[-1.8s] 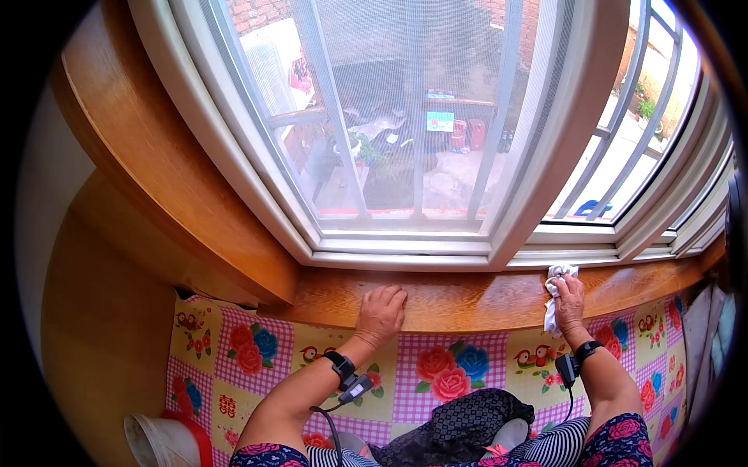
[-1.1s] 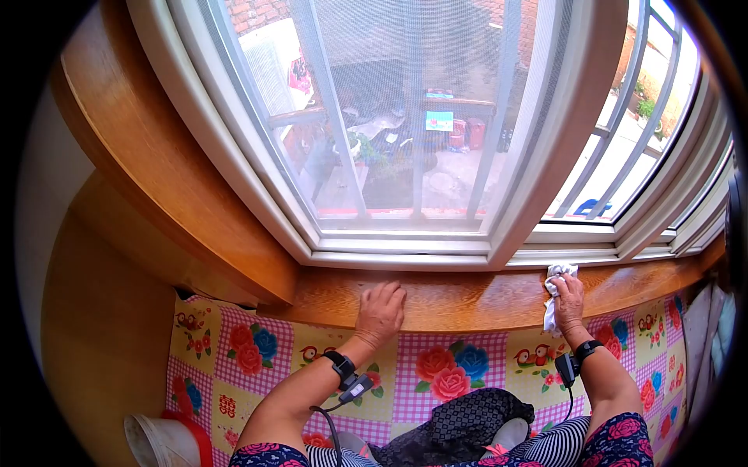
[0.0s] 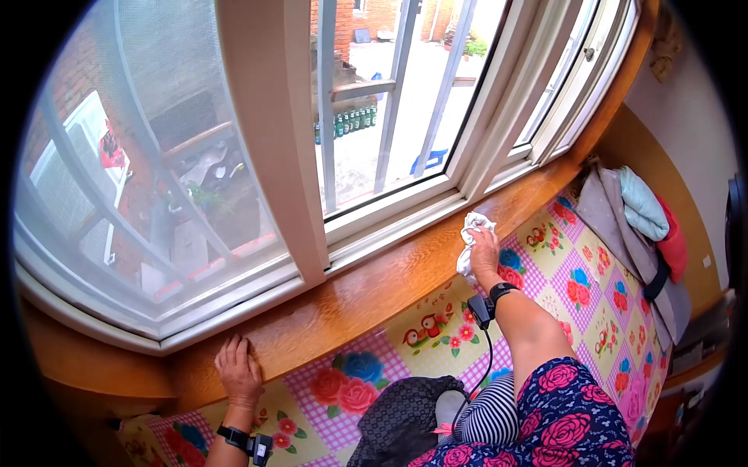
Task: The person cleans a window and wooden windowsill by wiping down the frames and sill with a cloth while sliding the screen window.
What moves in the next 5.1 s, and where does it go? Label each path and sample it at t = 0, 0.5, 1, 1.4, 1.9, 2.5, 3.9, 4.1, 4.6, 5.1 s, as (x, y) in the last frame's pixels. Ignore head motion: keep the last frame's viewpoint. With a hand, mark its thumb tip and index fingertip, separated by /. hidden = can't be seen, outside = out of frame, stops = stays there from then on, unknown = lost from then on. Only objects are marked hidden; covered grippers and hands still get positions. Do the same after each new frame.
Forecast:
white cleaning cloth: (473, 233) (371, 237) (473, 223) (493, 209) (498, 217) (250, 348) (183, 370) (170, 368) hidden (135, 415)
left hand: (248, 359)/(243, 340) (249, 359)/(244, 339) (248, 359)/(243, 341) (246, 359)/(242, 341) (251, 355)/(244, 341) (235, 360)/(221, 344) (193, 382)/(181, 368) (176, 380)/(165, 364) unknown
right hand: (476, 242)/(468, 231) (384, 249)/(375, 240) (473, 233)/(467, 223) (499, 214)/(498, 210) (500, 225)/(497, 216) (278, 357)/(257, 356) (279, 349)/(265, 341) stops

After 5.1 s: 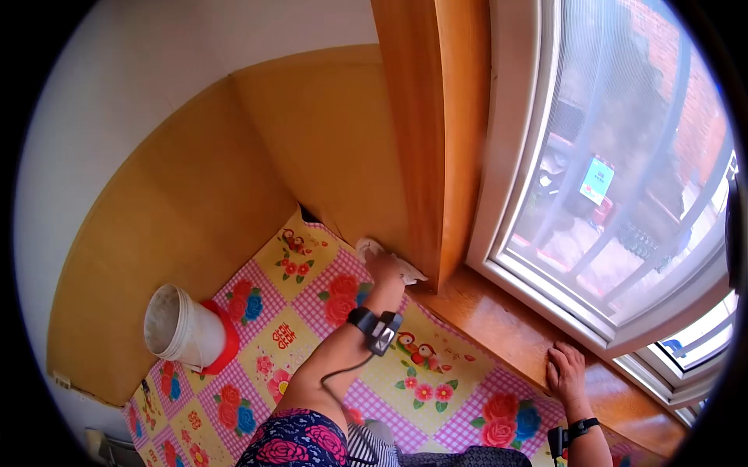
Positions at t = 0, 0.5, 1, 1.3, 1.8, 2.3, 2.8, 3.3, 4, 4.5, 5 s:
white cleaning cloth: (374, 252) (367, 47) (318, 52) (324, 53) (301, 152) (398, 286) (488, 315) (483, 294) stops
left hand: (381, 244)/(379, 241) (382, 87)/(369, 43) (326, 80)/(316, 52) (324, 86)/(316, 59) (318, 164)/(313, 158) (398, 261)/(394, 249) (468, 322)/(480, 300) (477, 305)/(484, 292) (469, 303)/(482, 287) stops

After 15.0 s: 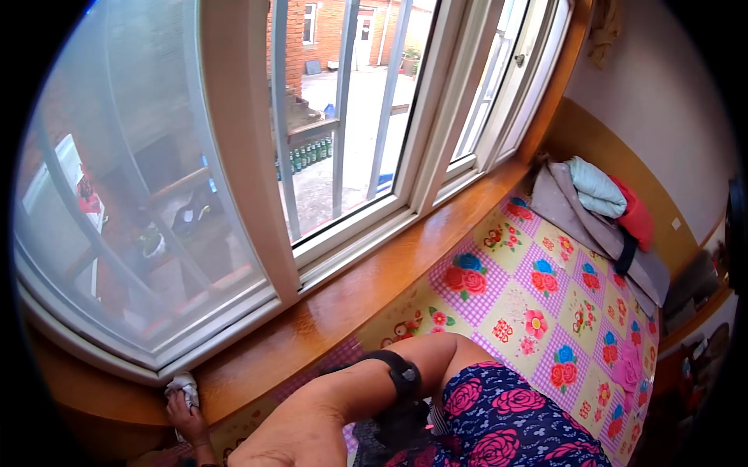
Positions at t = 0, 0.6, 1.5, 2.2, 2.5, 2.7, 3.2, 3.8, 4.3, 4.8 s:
right hand: outside outside (232, 200)/(255, 166) (233, 202)/(250, 166) (230, 204)/(249, 168) (234, 201)/(252, 166) stops

